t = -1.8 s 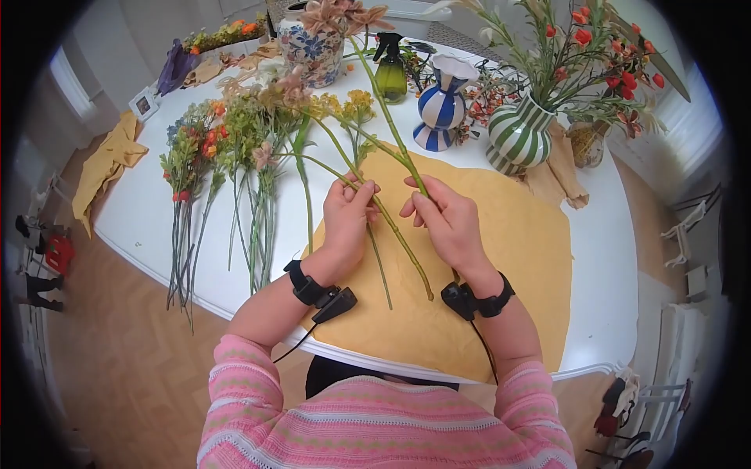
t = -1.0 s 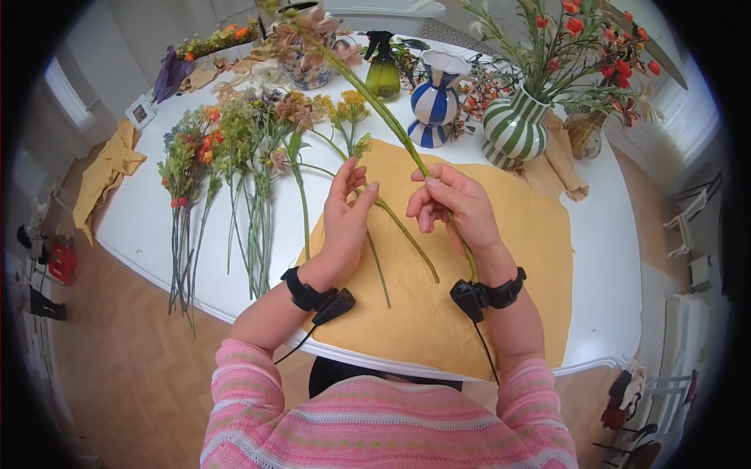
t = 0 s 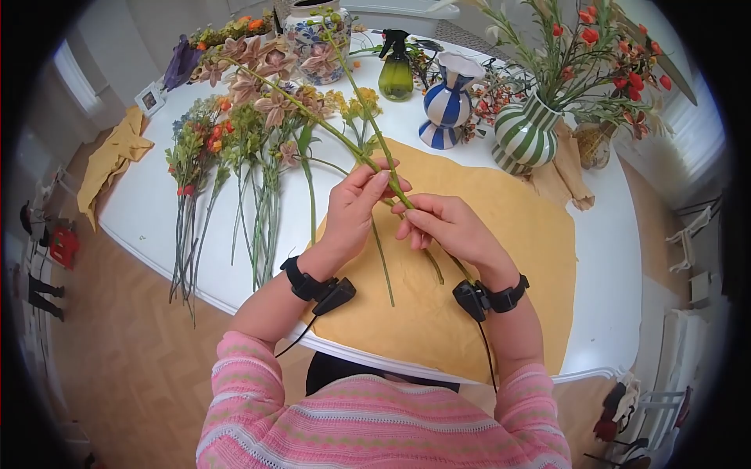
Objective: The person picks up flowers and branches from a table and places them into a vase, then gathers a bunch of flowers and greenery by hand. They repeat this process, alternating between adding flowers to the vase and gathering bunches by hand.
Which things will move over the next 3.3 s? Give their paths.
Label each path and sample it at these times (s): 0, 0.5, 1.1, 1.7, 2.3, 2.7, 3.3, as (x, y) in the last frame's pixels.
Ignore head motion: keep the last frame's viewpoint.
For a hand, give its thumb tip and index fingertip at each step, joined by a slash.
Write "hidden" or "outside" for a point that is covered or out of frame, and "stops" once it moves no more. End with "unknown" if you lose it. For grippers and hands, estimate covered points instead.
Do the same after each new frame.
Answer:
peach orchid branch: (358, 147) (343, 138) (335, 125) (345, 119) (356, 102) (416, 101) (648, 57)
left hand: (381, 173)/(394, 162) (368, 164)/(379, 153) (369, 166)/(373, 161) (379, 175)/(376, 168) (398, 198)/(395, 184) (416, 217)/(420, 182) (461, 235)/(469, 214)
right hand: (410, 213)/(396, 215) (406, 221)/(405, 221) (404, 220)/(397, 228) (404, 224)/(398, 229) (407, 219)/(402, 204) (436, 217)/(428, 198) (644, 54)/(636, 51)

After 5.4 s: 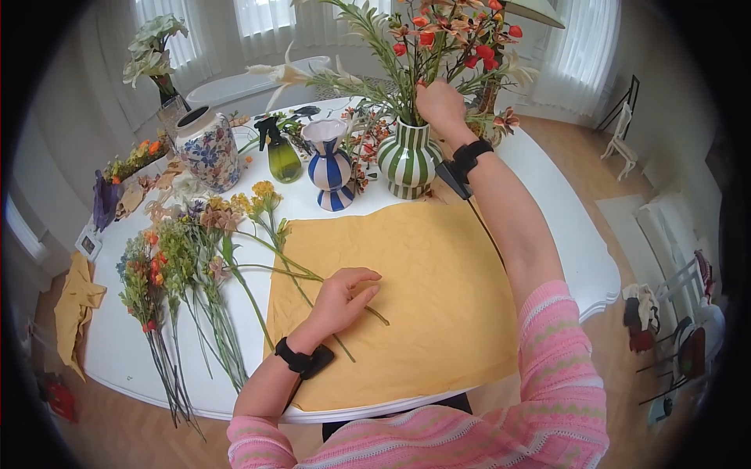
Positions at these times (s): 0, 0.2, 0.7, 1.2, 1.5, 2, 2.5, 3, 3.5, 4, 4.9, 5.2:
forked peach orchid branch with buds: (303, 270) (303, 270) (303, 270) (303, 270) (280, 258) (289, 241) (264, 224) (254, 241) (248, 253) (247, 266) (247, 209) (278, 176)
left hand: (377, 290)/(377, 279) (376, 290)/(377, 279) (374, 290)/(376, 277) (322, 252)/(324, 241) (313, 246)/(313, 236) (326, 255)/(328, 246) (296, 239)/(301, 221) (301, 240)/(306, 225) (314, 247)/(311, 232) (316, 248)/(306, 238) (333, 258)/(318, 238) (357, 271)/(340, 250)
right hand: (426, 94)/(431, 98) (430, 99)/(433, 103) (431, 95)/(443, 88) (352, 280)/(356, 266) (353, 301)/(356, 294) (353, 265)/(351, 267) (354, 259)/(350, 256) (344, 281)/(343, 274) (344, 283)/(348, 281) (346, 280)/(342, 286) (354, 266)/(349, 264) (350, 246)/(344, 228)

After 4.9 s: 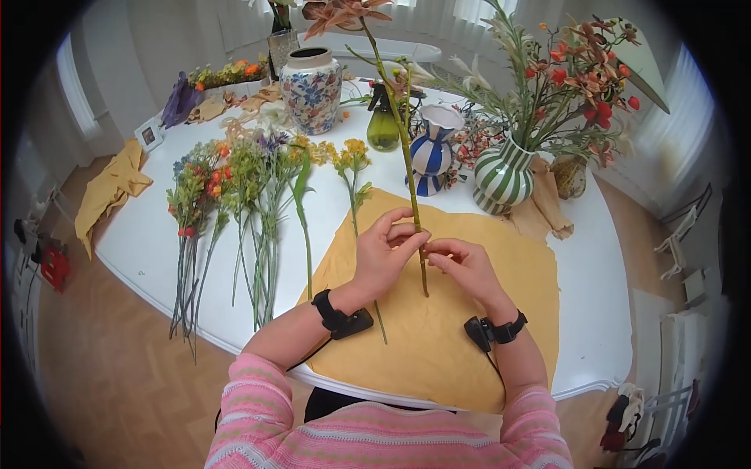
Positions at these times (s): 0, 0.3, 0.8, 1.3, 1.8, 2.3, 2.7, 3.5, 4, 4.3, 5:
forked peach orchid branch with buds: (406, 152) (457, 140) (528, 141) (637, 109) (587, 77) (578, 80) (578, 81) (577, 87) (572, 90) (564, 88) (564, 83)
left hand: (421, 236)/(412, 213) (442, 258)/(433, 232) (453, 264)/(452, 230) (450, 260)/(455, 239) (454, 268)/(458, 255) (457, 275)/(462, 264) (457, 278)/(462, 269) unknown
right hand: (435, 253)/(428, 249) (452, 232)/(452, 213) (486, 223)/(484, 210) (618, 115)/(612, 108) (597, 70)/(597, 71) (582, 68)/(586, 70) (583, 64)/(586, 70) (588, 60)/(590, 65) (583, 62)/(586, 67) (571, 74)/(576, 81) (569, 74)/(575, 82)

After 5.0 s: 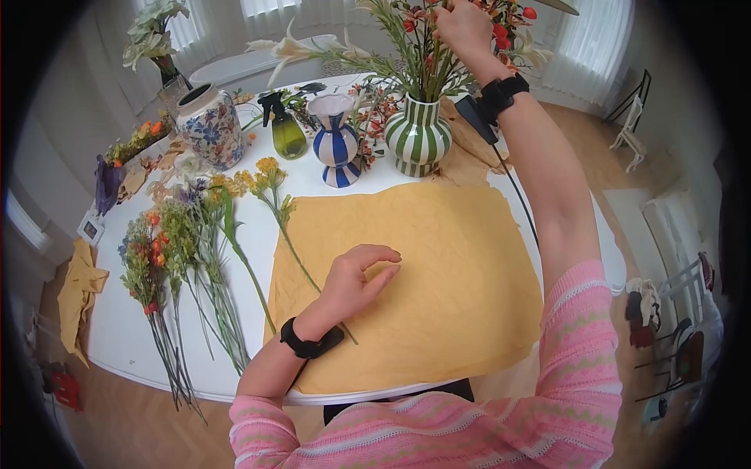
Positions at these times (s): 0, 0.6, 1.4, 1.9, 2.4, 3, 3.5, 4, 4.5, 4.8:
forked peach orchid branch with buds: (440, 21) (435, 31) (428, 37) (429, 38) (410, 45) hidden hidden hidden hidden hidden
yellow flower stem: (290, 243) (290, 243) (290, 243) (290, 243) (290, 243) (290, 243) (300, 260) (277, 266) (269, 262) (271, 259)
bunch of greenery and small flowers: (207, 263) (207, 263) (207, 263) (207, 263) (207, 263) (207, 263) (214, 269) (228, 258) (226, 249) (227, 250)
right hand: (442, 9)/(452, 15) (434, 34)/(438, 39) (424, 88)/(436, 81) (426, 76)/(437, 79) (407, 86)/(428, 74) (393, 107)/(402, 83) (308, 293)/(317, 281) (289, 294)/(287, 283) (268, 290)/(262, 284) (266, 284)/(261, 283)

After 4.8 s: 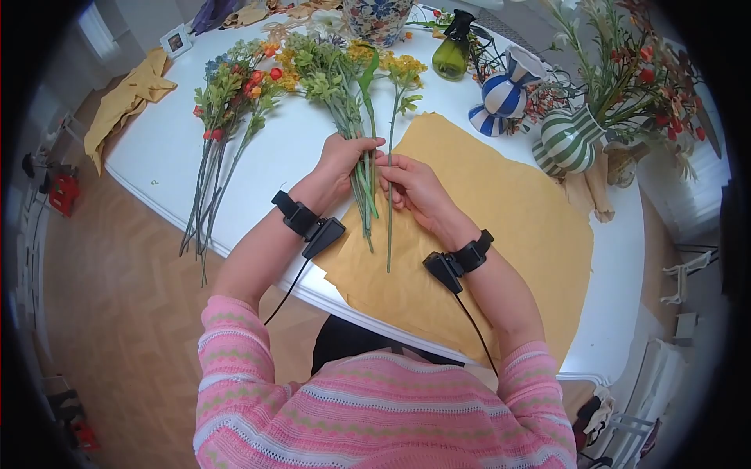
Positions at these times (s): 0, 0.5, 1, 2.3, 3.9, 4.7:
yellow flower stem: (391, 150) (414, 151) (471, 124) (689, 104) (644, 68) (639, 70)
bunch of greenery and small flowers: (343, 115) (339, 96) (363, 117) (370, 113) stops
white flower stem with long leaf: (370, 108) (362, 87) (392, 108) (398, 107) stops
left hand: (378, 143)/(378, 145) (363, 97)/(366, 99) (400, 150)/(401, 143) (409, 161)/(408, 156) (410, 162)/(408, 157) (414, 157)/(412, 150)
right hand: (383, 171)/(376, 167) (406, 175)/(401, 180) (485, 184)/(463, 185) (678, 112)/(671, 105) (616, 123)/(614, 127) (496, 154)/(494, 157)

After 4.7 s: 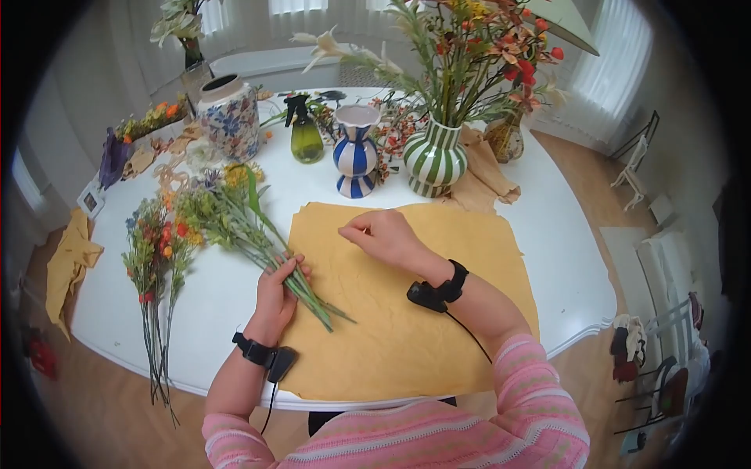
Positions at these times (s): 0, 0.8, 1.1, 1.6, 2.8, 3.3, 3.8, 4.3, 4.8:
white flower stem with long leaf: (264, 220) (271, 202) (270, 184) (272, 194) (286, 207) (291, 177) (519, 10) (501, 29) (495, 39)
left hand: (292, 262)/(291, 255) (293, 262)/(294, 251) (291, 262)/(290, 250) (274, 252)/(281, 244) (293, 260)/(296, 255) stops
right hand: (348, 229)/(351, 229) (321, 245)/(318, 254) (330, 232)/(324, 239) (326, 259)/(319, 256) (324, 246)/(324, 252) (354, 237)/(346, 242) (491, 74)/(483, 68) (489, 71)/(490, 71) (479, 80)/(481, 86)

